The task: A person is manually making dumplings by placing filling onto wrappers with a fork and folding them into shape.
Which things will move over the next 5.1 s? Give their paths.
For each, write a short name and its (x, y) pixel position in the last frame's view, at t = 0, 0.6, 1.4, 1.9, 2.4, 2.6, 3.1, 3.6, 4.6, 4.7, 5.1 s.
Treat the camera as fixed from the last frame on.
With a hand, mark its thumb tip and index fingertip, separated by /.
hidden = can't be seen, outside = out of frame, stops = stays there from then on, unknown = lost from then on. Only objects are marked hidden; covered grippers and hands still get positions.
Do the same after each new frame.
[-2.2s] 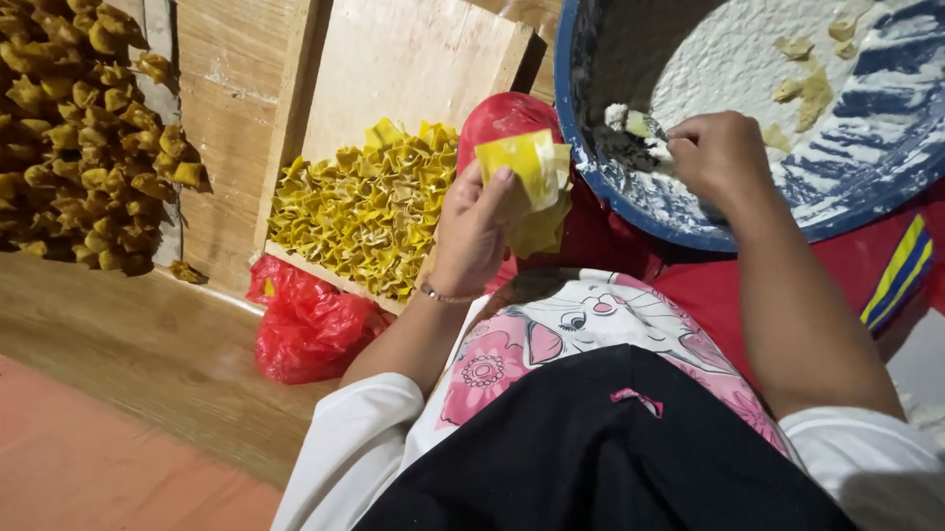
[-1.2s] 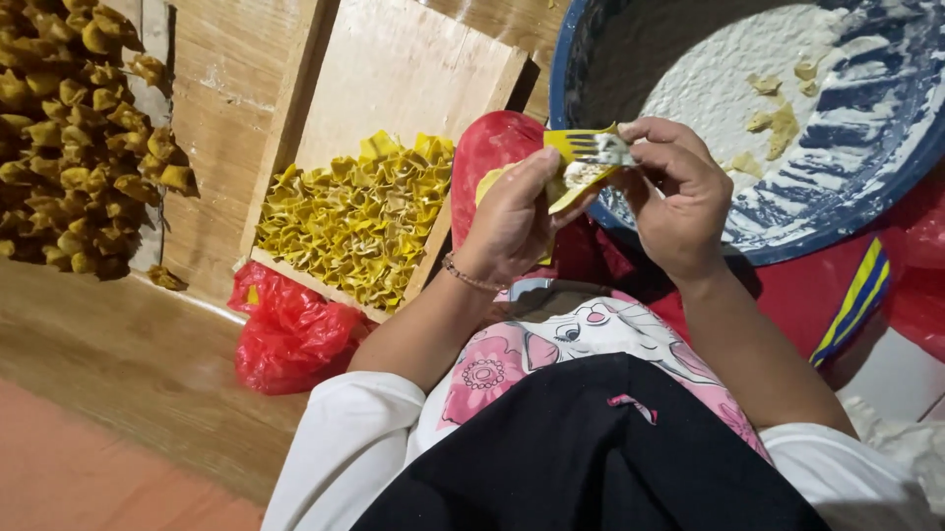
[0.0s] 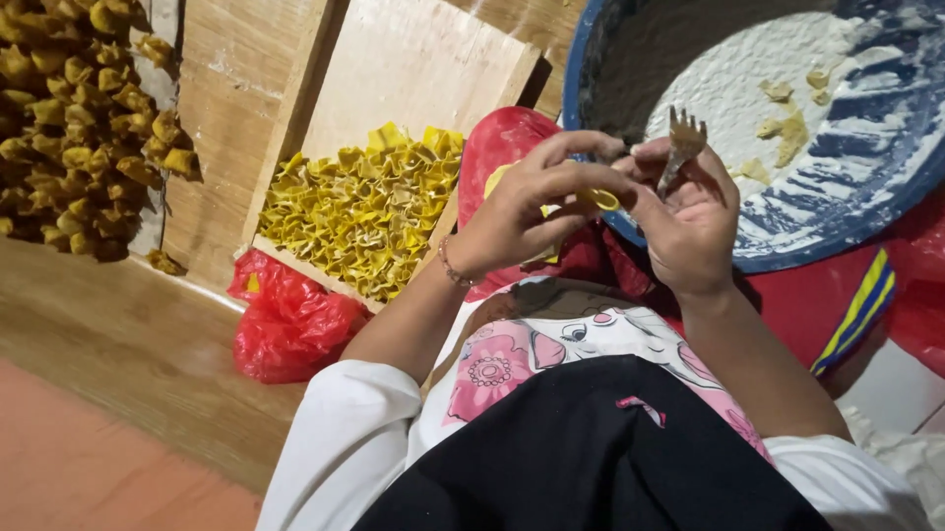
metal fork: (679, 152) (645, 173) (635, 172) (646, 164) (554, 161) (571, 168) (617, 154) (641, 156) (636, 174) (641, 177) (636, 167)
yellow dumpling wrapper: (598, 196) (338, 152) hidden hidden hidden hidden hidden hidden hidden hidden hidden
folded yellow dumpling: (388, 139) (388, 139) (388, 139) (376, 104) (518, 180) (526, 180) (547, 179) (512, 210) hidden hidden hidden
left hand: (605, 206)/(629, 182) (334, 155)/(342, 160) (374, 128)/(365, 152) (374, 110)/(375, 109) (517, 177)/(509, 154) (540, 183)/(532, 166) (546, 191)/(552, 146) (518, 208)/(525, 206) (307, 173)/(319, 172) (313, 182)/(319, 173) (428, 159)/(433, 154)
right hand: (616, 180)/(646, 152) (655, 189)/(654, 159) (650, 183)/(643, 160) (664, 184)/(651, 163) (527, 167)/(540, 160) (550, 167)/(555, 169) (572, 181)/(578, 164) (577, 187)/(589, 182) (653, 186)/(644, 165) (656, 186)/(646, 166) (648, 181)/(646, 162)

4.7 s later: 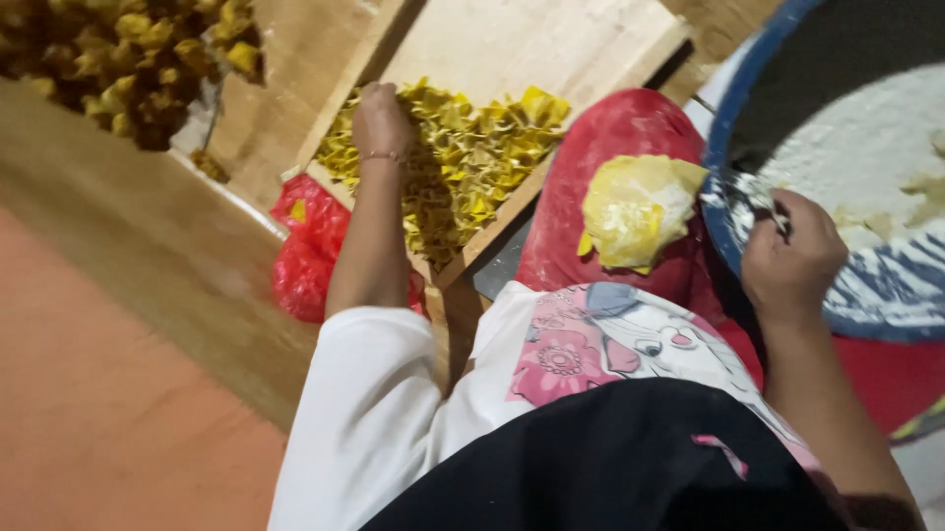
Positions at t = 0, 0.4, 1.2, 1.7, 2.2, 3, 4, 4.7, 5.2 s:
metal fork: (766, 204) (764, 192) (774, 194) (834, 204) (897, 293) (825, 197) (758, 142) stops
folded yellow dumpling: (543, 106) (543, 106) (549, 86) (773, 186) (882, 265) (801, 214) (532, 136) hidden hidden
left hand: (386, 120)/(394, 111) (539, 131)/(547, 126) (529, 92)/(529, 95) (740, 187)/(728, 171) (843, 266)/(858, 246) (796, 248)/(816, 248) (519, 129)/(523, 143) (432, 138)/(457, 88) (425, 121)/(453, 114)
right hand: (780, 218)/(777, 193) (774, 211)/(779, 188) (783, 212)/(788, 191) (786, 205)/(801, 192) (876, 267)/(869, 256) (774, 218)/(788, 193) (763, 152)/(759, 144) (757, 161)/(751, 144) (759, 159)/(751, 142)

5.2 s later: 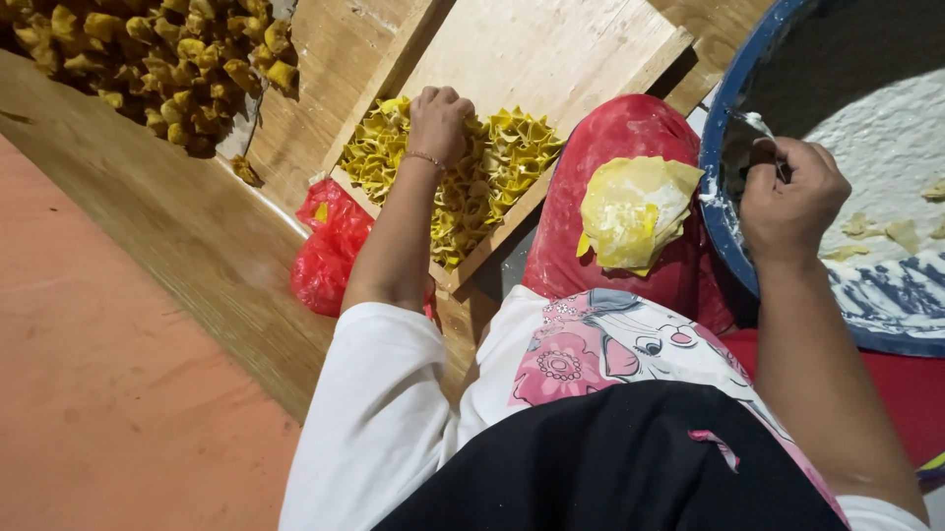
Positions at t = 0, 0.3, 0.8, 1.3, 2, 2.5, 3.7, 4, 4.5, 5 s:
metal fork: (766, 136) (765, 135) (776, 133) (799, 164) (794, 187) (800, 177) (672, 189) (665, 204) (658, 214) (684, 208)
yellow dumpling wrapper: hidden hidden hidden hidden hidden hidden (628, 190) (627, 192) (625, 182) (592, 179)
left hand: (446, 125)/(473, 119) (457, 133)/(469, 136) (451, 148)/(465, 119) (650, 255)/(646, 235) (665, 234)/(657, 220) (643, 205)/(643, 214) (605, 175)/(609, 177) (624, 196)/(625, 202) (626, 210)/(619, 209) (573, 167)/(572, 168)
right hand: (772, 156)/(765, 140) (773, 159)/(765, 143) (778, 157)/(770, 143) (810, 193)/(813, 178) (818, 208)/(808, 226) (820, 203)/(826, 235) (645, 213)/(646, 216) (617, 221)/(631, 217) (625, 206)/(629, 207) (631, 218)/(646, 211)

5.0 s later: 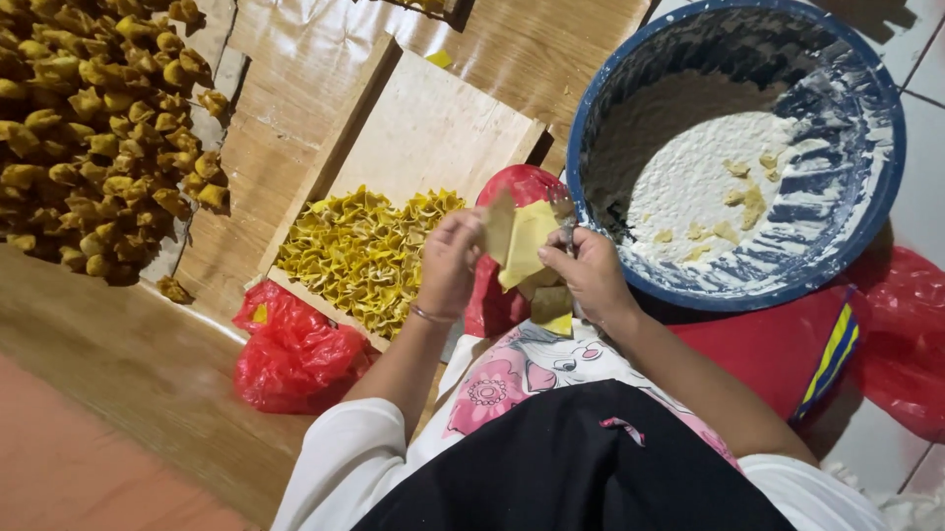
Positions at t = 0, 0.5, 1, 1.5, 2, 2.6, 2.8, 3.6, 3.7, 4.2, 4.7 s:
metal fork: (570, 236) (652, 201) (636, 214) (629, 236) (638, 201) (695, 197) (660, 187) (796, 216) (789, 217) (761, 187) (724, 196)
yellow dumpling wrapper: (499, 227) (466, 207) (505, 216) (517, 217) (572, 182) (617, 151) (630, 166) (707, 189) (703, 196) (687, 201) (605, 215)
stack of yellow wrappers: (532, 246) (555, 251) stops
left hand: (482, 222)/(482, 221) (439, 209)/(450, 196) (478, 213)/(489, 196) (485, 209)/(501, 196) (551, 161)/(556, 203) (575, 115)/(601, 150) (594, 134)/(630, 124) (675, 205)/(684, 182) (677, 197)/(688, 180) (678, 208)/(678, 183) (599, 220)/(613, 206)
right hand: (535, 251)/(544, 244) (666, 226)/(659, 213) (646, 227)/(645, 229) (635, 241)/(629, 241) (656, 223)/(653, 211) (708, 220)/(704, 213) (680, 217)/(673, 213) (722, 199)/(727, 201) (710, 203)/(718, 200) (694, 203)/(721, 185) (675, 212)/(694, 202)

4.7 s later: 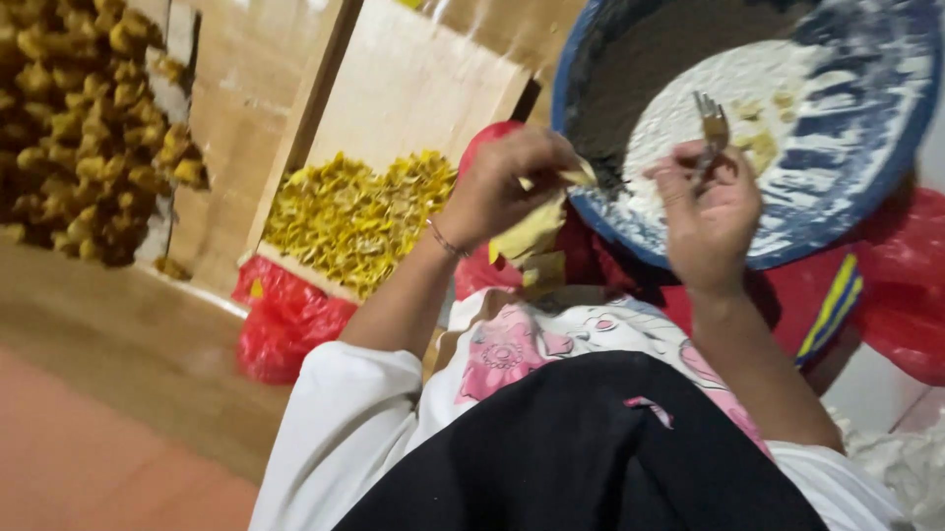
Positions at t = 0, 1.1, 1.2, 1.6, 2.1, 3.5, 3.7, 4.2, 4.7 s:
metal fork: (710, 145) (640, 178) (638, 171) (638, 148) (630, 169) (642, 138) (691, 142) (668, 159) (664, 161)
yellow dumpling wrapper: hidden (526, 206) (526, 206) (520, 199) (501, 198) (590, 154) (611, 154) (615, 167) (619, 191)
left hand: (571, 179)/(584, 164) (388, 161)/(389, 150) (435, 163)/(439, 157) (511, 248)/(515, 241) (466, 171)/(485, 164) (561, 131)/(581, 129) (608, 183)/(617, 123) (608, 167)/(617, 152) (612, 196)/(629, 187)
right hand: (657, 164)/(677, 153) (651, 188)/(645, 171) (657, 192)/(650, 176) (652, 162)/(654, 161) (644, 179)/(641, 181) (630, 152)/(645, 136) (655, 142)/(654, 139) (633, 161)/(645, 147) (632, 184)/(656, 153)

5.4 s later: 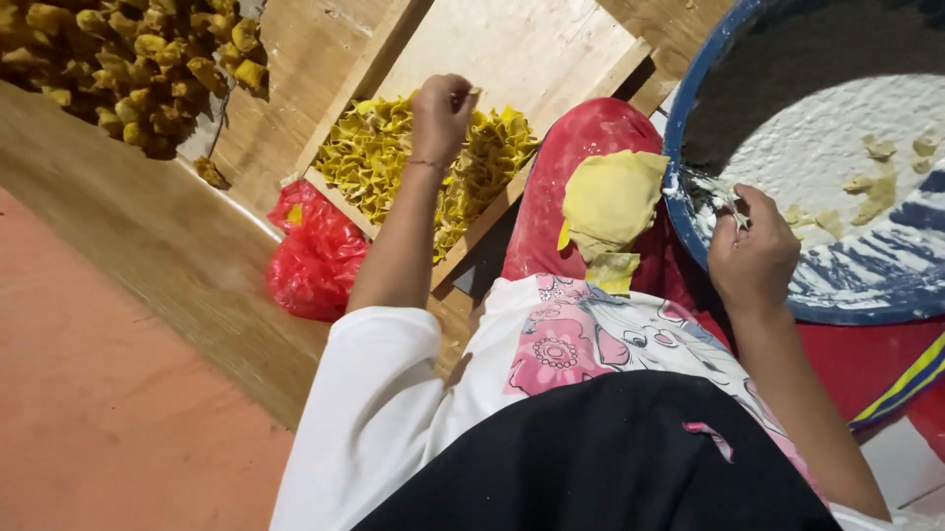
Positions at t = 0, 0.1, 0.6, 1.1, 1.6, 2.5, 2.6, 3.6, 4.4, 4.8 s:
metal fork: (727, 201) (725, 200) (726, 199) (725, 199) (732, 188) (718, 198) (706, 199) (681, 180) (741, 194) (802, 218)
yellow dumpling wrapper: (471, 93) (493, 94) (546, 121) hidden hidden hidden hidden hidden hidden hidden
yellow dumpling wrapper: (611, 193) (611, 193) (611, 193) (611, 193) (610, 190) (620, 187) (622, 186) (608, 147) (677, 173) (693, 196)
left hand: (475, 92)/(477, 94) (497, 95)/(496, 94) (544, 118)/(545, 127) (549, 143)/(546, 146) (616, 250)/(619, 236) (606, 190)/(604, 192) (609, 198)/(610, 197) (583, 133)/(598, 118) (682, 144)/(711, 138) (681, 212)/(700, 182)
right hand: (736, 218)/(740, 188) (737, 218)/(739, 188) (739, 214)/(738, 189) (734, 214)/(734, 194) (748, 212)/(745, 201) (727, 210)/(727, 212) (717, 203)/(713, 203) (701, 203)/(699, 192) (731, 193)/(742, 172) (755, 203)/(751, 202)

